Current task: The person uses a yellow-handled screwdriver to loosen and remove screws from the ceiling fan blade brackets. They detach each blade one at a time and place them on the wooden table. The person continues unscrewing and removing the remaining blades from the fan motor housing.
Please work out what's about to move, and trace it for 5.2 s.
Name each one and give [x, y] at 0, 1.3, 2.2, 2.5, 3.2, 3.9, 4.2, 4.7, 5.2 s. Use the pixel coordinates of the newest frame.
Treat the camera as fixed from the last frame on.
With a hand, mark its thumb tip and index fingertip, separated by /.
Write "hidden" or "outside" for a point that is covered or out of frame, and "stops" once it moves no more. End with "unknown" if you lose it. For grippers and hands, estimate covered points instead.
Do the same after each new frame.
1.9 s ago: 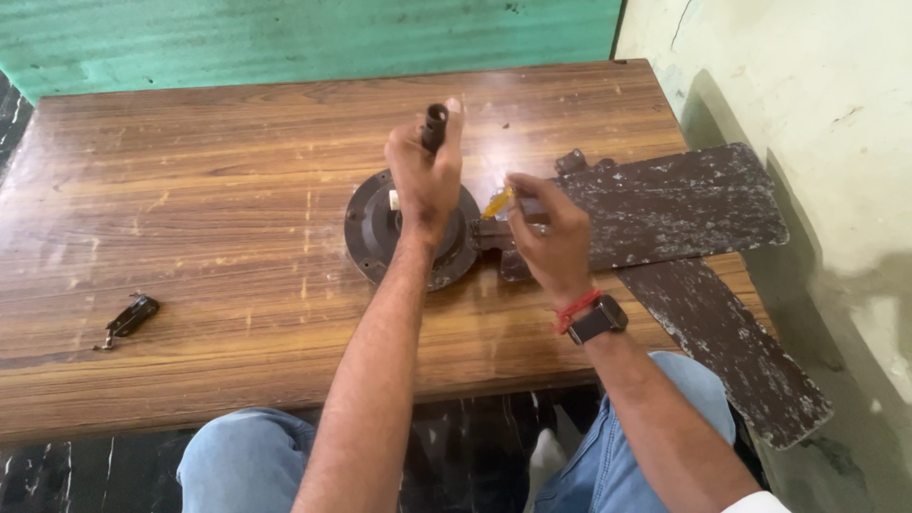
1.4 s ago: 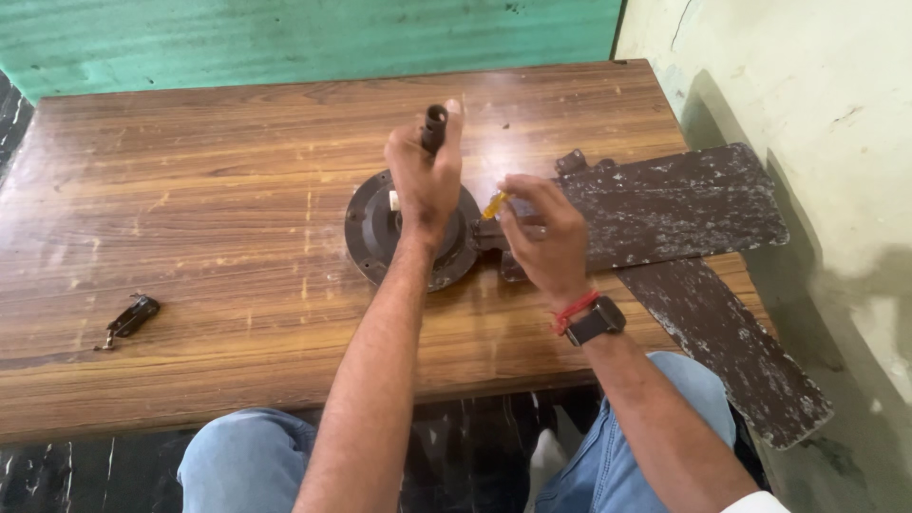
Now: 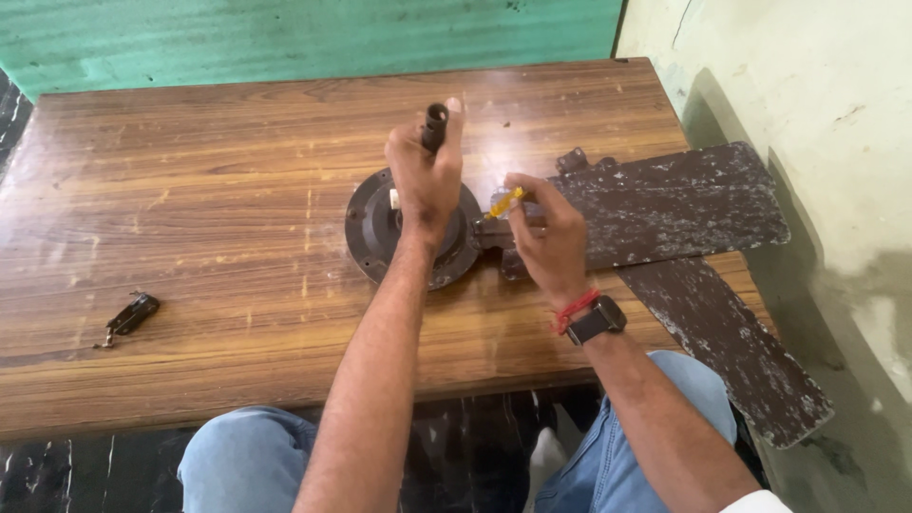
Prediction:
yellow-handled screwdriver: [502, 204] [499, 226] [446, 316] [441, 313] [461, 302] [508, 256] [508, 261] [506, 299] [501, 324]
small metal screw: [476, 222] [479, 222] hidden hidden [427, 324] stops
left hand: [453, 107]/[446, 162] [450, 107]/[448, 159] [449, 109]/[443, 161] [449, 109]/[446, 159] [453, 107]/[449, 158] [336, 96]/[358, 144] [350, 107]/[363, 164] [409, 175]/[392, 163] [414, 210]/[395, 166]
right hand: [512, 198]/[509, 179] [484, 226]/[485, 222] [436, 329]/[433, 325] [431, 324]/[429, 318] [446, 315]/[446, 300] [492, 257]/[495, 245] [489, 259]/[493, 246] [490, 304]/[493, 293] [486, 329]/[488, 319]

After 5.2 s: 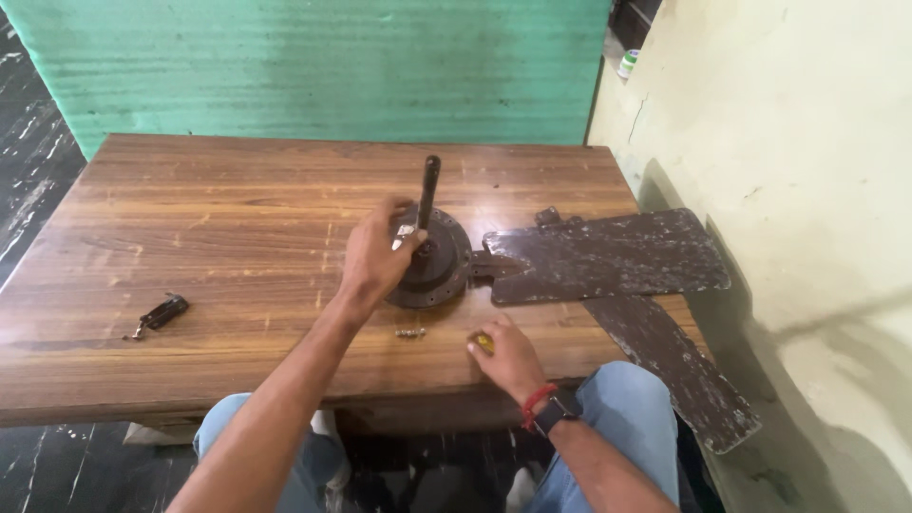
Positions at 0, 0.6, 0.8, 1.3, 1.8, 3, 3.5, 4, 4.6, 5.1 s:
yellow-handled screwdriver: [483, 342] [486, 281] [487, 258] [452, 201] [460, 190] hidden [497, 347] [491, 318] [484, 301] [473, 307]
round fan motor housing with downrod: [422, 255] [424, 260] [424, 260] [419, 261] [412, 263] [394, 247] [400, 243] [408, 235] stops
left hand: [422, 233]/[411, 200] [363, 203]/[351, 172] [356, 199]/[344, 164] [334, 179]/[318, 137] [316, 183]/[300, 145] [392, 160]/[377, 146] [384, 178]/[371, 150] [408, 180]/[377, 166] [413, 184]/[391, 164] [389, 180]/[378, 154]
right hand: [470, 345]/[472, 338] [464, 321]/[455, 314] [458, 254]/[468, 228] [422, 194]/[434, 186] [434, 189]/[437, 186] [479, 334]/[478, 321] [486, 329]/[480, 305] [488, 307]/[490, 289] [478, 305]/[480, 289] [468, 312]/[468, 287]

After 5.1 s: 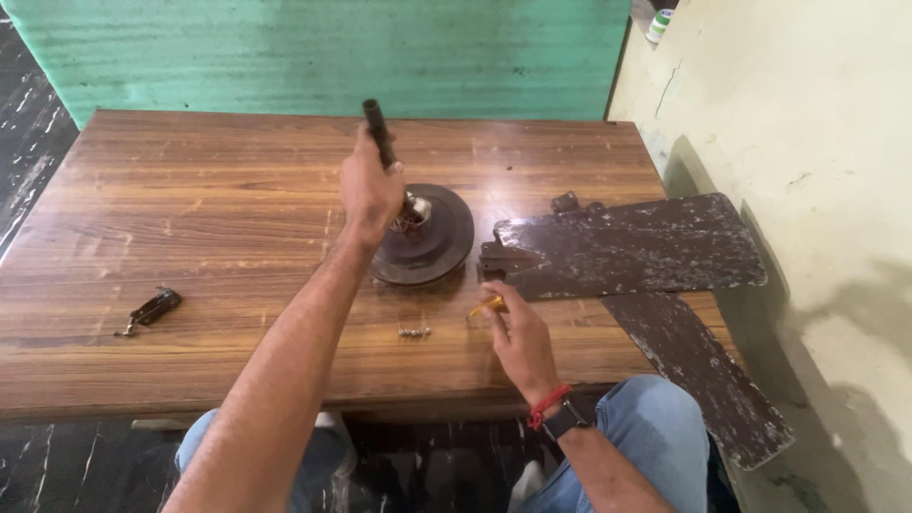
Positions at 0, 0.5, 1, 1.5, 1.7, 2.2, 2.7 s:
left hand: [396, 164]/[384, 135] [405, 163]/[369, 126] [409, 165]/[381, 151] [404, 167]/[381, 143] [394, 169]/[372, 137] [424, 171]/[406, 165] [433, 176]/[423, 174]

